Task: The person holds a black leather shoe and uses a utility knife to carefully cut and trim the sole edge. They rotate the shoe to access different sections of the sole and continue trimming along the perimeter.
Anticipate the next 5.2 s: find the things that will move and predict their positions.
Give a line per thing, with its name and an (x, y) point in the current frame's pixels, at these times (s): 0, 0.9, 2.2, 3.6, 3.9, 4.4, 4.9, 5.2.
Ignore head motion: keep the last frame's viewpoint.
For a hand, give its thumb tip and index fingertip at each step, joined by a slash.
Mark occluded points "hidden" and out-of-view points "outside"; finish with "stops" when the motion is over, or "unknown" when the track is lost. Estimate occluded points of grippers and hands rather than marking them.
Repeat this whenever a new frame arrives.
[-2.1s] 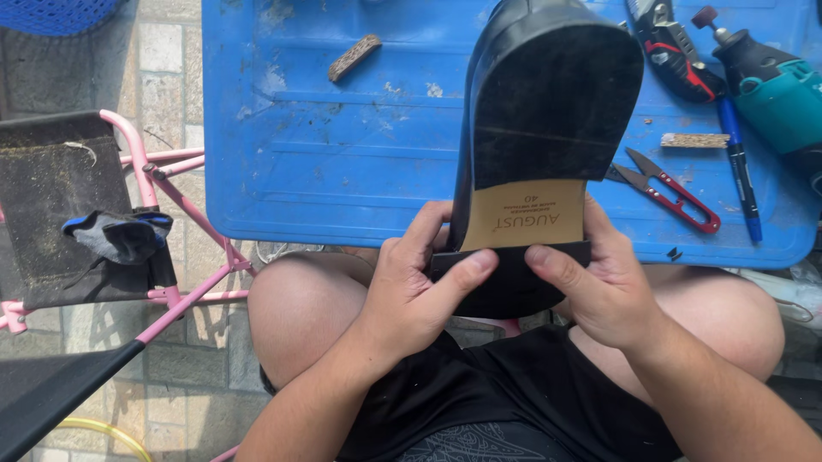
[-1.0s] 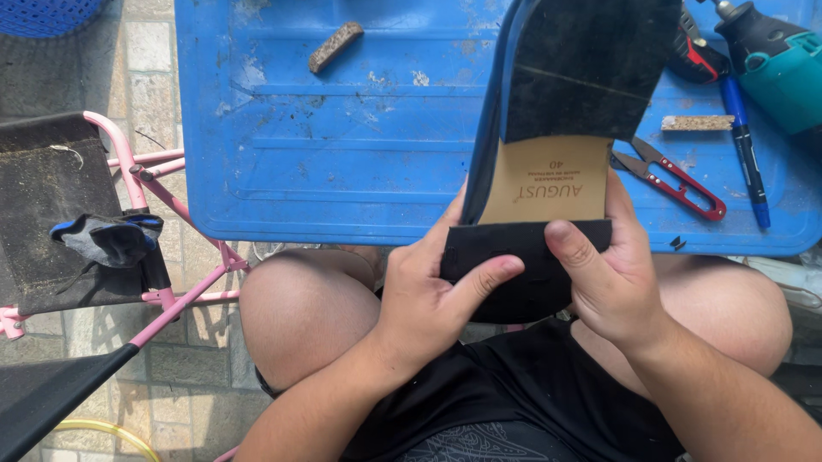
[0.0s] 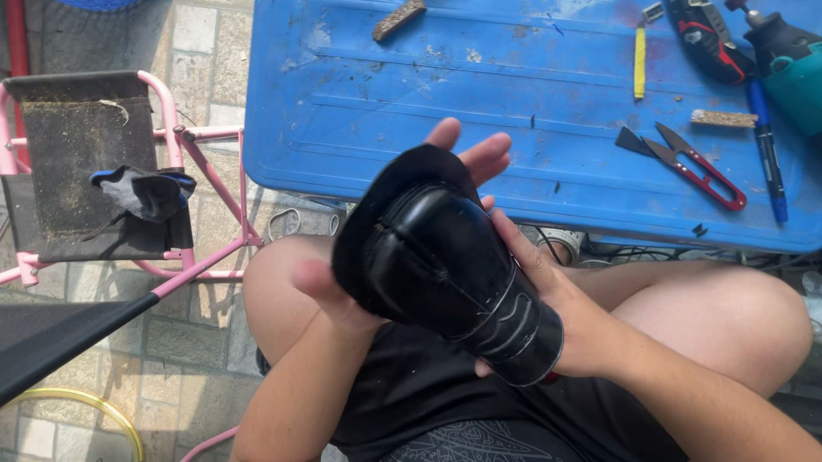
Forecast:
black leather shoe: (443, 263) (510, 227) (488, 377) (458, 388) (464, 387) (444, 386) (441, 378) (438, 383)
black and red utility knife: (706, 38) (706, 38) (747, 21) (703, 132) (565, 279) (505, 365) (493, 357) (481, 330)
left hand: (293, 294)/(440, 138) (507, 234)/(512, 219) (454, 407)/(479, 323) (435, 422)/(448, 319) (440, 418)/(444, 308) (431, 353)/(407, 293) (451, 357)/(396, 275) (448, 360)/(397, 284)
right hand: (484, 367)/(504, 212) (485, 324)/(562, 187) (756, 67)/(780, 19) (709, 121)/(759, 84) (573, 305)/(554, 257) (505, 381)/(490, 340) (478, 374)/(472, 330) (476, 345)/(460, 307)

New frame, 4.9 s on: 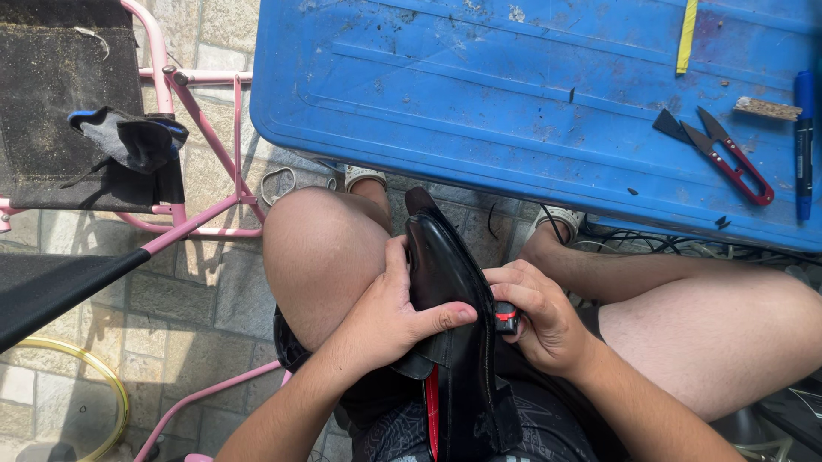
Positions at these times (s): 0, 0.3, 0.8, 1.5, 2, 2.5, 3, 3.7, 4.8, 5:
black leather shoe: (456, 334) (452, 339) (450, 327) (528, 361) (575, 152) (533, 63) (535, 39) (564, 51) (574, 77) (576, 79)
black and red utility knife: (506, 317) (493, 292) (508, 302) (536, 282) (664, 125) (633, 121) (614, 45) (646, 82) (687, 110) (689, 141)
left hand: (470, 315)/(413, 237) (467, 318)/(413, 245) (463, 315)/(414, 232) (546, 407)/(633, 422) (591, 191)/(588, 88) (557, 64)/(494, 36) outside/(561, 29) (613, 2)/(544, 55) (623, 15)/(560, 65) (626, 12)/(563, 63)
right hand: (493, 331)/(491, 291) (493, 305)/(479, 270) (508, 312)/(489, 281) (546, 279)/(512, 280) (639, 140)/(624, 106) (621, 72)/(576, 71) (605, 67)/(570, 61) (620, 120)/(602, 90) (647, 156)/(652, 119) (639, 185)/(656, 145)

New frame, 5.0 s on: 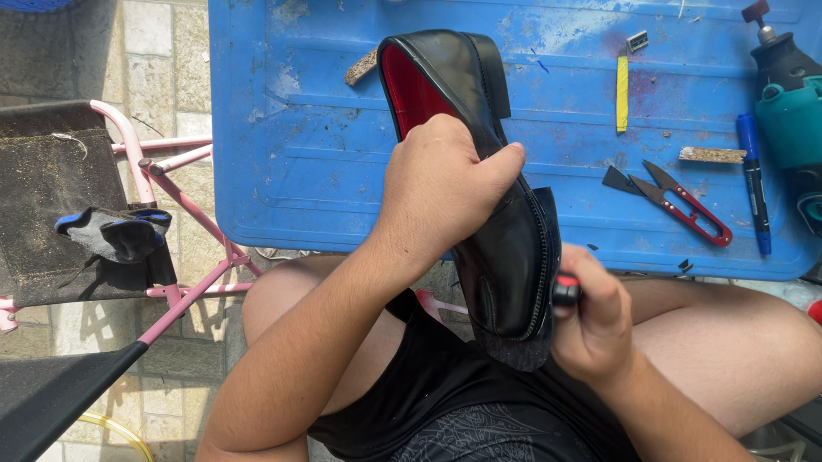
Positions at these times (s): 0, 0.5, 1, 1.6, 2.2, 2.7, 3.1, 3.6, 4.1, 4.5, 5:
black leather shoe: (485, 205) (494, 211) (464, 197) (480, 166) (474, 173) (510, 179) outside (579, 452) (551, 403) (547, 410) (540, 425)
black and red utility knife: (565, 290) (580, 280) (558, 246) (606, 231) (596, 282) (634, 273) (794, 396) (565, 370) (554, 368) (551, 360) (548, 349)
left hand: (518, 149)/(473, 192) (517, 153)/(474, 199) (485, 146)/(453, 159) (591, 237)/(561, 184) (572, 231)/(553, 202) (527, 268)/(654, 231) outside outside/(527, 389) outside/(512, 348) (575, 458)/(503, 356) (546, 419)/(520, 370)
right hand: (552, 294)/(561, 258) (569, 291)/(570, 253) (544, 257)/(537, 224) (644, 219)/(577, 213) (629, 286)/(578, 252) (692, 268)/(616, 239) outside/(710, 370) (587, 365)/(550, 380) (569, 382)/(557, 371) (555, 347)/(532, 352) (573, 351)/(540, 351)

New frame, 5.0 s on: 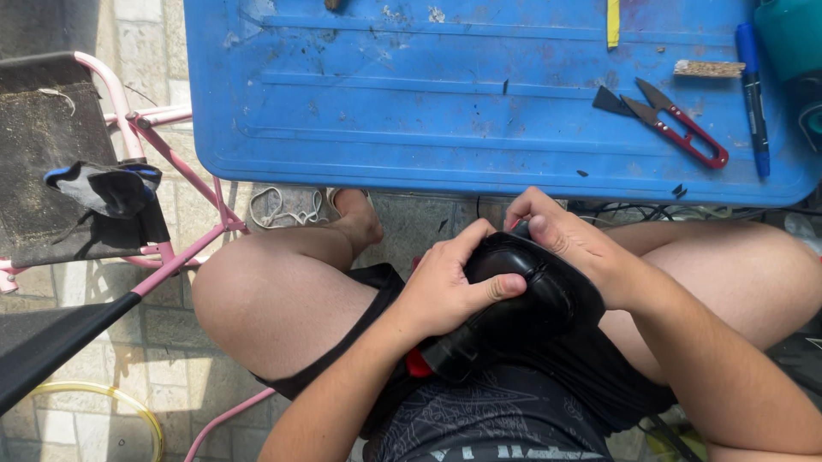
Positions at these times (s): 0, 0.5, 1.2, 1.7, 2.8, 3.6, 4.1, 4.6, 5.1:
black leather shoe: (514, 305) (490, 305) (433, 303) (398, 319) (434, 326) (439, 326) (423, 311) (423, 313) (432, 362)
black and red utility knife: (520, 228) (508, 241) (465, 211) (450, 248) (479, 268) (483, 266) (467, 245) (466, 257) (446, 271)
left hand: (518, 292)/(497, 263) (498, 271)/(493, 257) (438, 246)/(412, 210) (409, 288)/(387, 237) (455, 295)/(441, 244) (461, 288)/(450, 246) (434, 278)/(421, 225) (435, 275)/(413, 223) (386, 264)/(384, 229)
right hand: (541, 218)/(514, 238) (528, 242)/(497, 244) (505, 232)/(456, 214) (454, 217)/(414, 225) (493, 254)/(446, 256) (505, 266)/(461, 257) (477, 225)/(449, 248) (481, 248)/(438, 250) (460, 257)/(431, 272)

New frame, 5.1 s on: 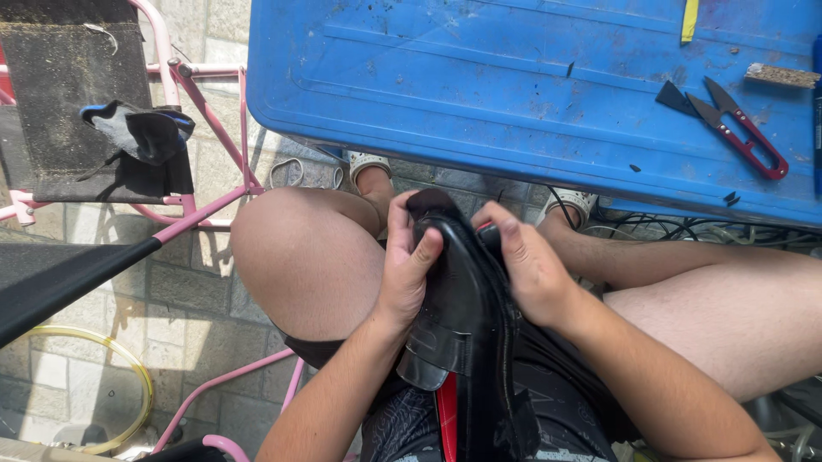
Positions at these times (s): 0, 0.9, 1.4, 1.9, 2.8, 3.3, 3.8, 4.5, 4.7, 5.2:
black leather shoe: (462, 327) (459, 329) (475, 312) (480, 334) (503, 304) (523, 292) (508, 282) (499, 283) stops
black and red utility knife: (489, 237) (498, 271) (532, 253) (556, 262) (594, 74) stops
left hand: (430, 224)/(428, 192) (424, 232)/(418, 206) (437, 218)/(412, 211) (454, 257)/(477, 215) (470, 261)/(491, 196) (505, 239)/(499, 174) (460, 212)/(475, 181) (491, 250)/(488, 220) (503, 251)/(499, 219) (505, 242)/(500, 211)
right hand: (512, 221)/(471, 240) (523, 272)/(478, 269) (519, 286)/(503, 245) (514, 271)/(515, 249) (513, 281)/(482, 245) (529, 249)/(512, 228) (540, 227)/(523, 196) (552, 256)/(531, 225) (546, 253)/(532, 222) (526, 241)/(522, 217)

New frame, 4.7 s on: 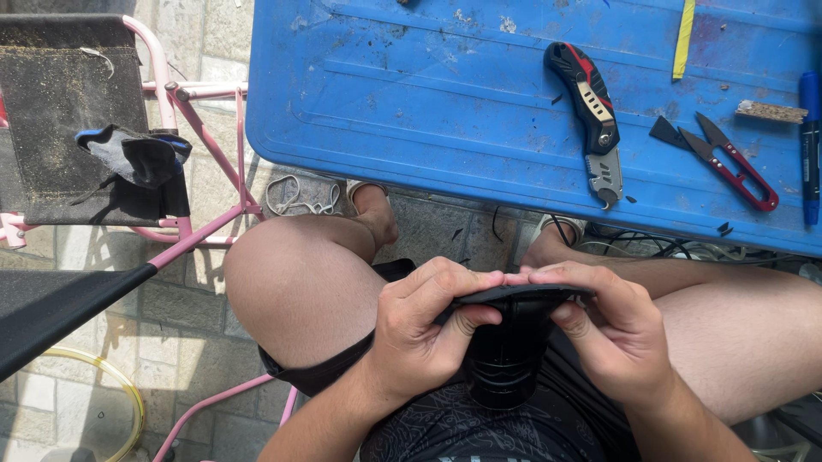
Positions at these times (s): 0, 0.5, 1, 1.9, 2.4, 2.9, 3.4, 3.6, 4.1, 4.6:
black leather shoe: (506, 339) (505, 330) (503, 316) (524, 315) (503, 334) (498, 331) (526, 310) (542, 296) (585, 262) (568, 185)
left hand: (509, 309)/(504, 276) (510, 295)/(505, 265) (491, 285)/(489, 263) (459, 287)/(467, 253) (401, 266)/(452, 177) (363, 269)/(439, 168) (456, 245)/(470, 127) (508, 270)/(479, 132) (545, 288)/(514, 165) (531, 123)/(537, 118)
right hand: (551, 306)/(537, 275) (529, 288)/(525, 265) (540, 276)/(534, 257) (577, 322)/(500, 258) (530, 297)/(475, 243) (540, 281)/(470, 246) (555, 236)/(478, 303) (571, 225)/(486, 288) (621, 219)/(504, 268) (651, 155)/(628, 137)

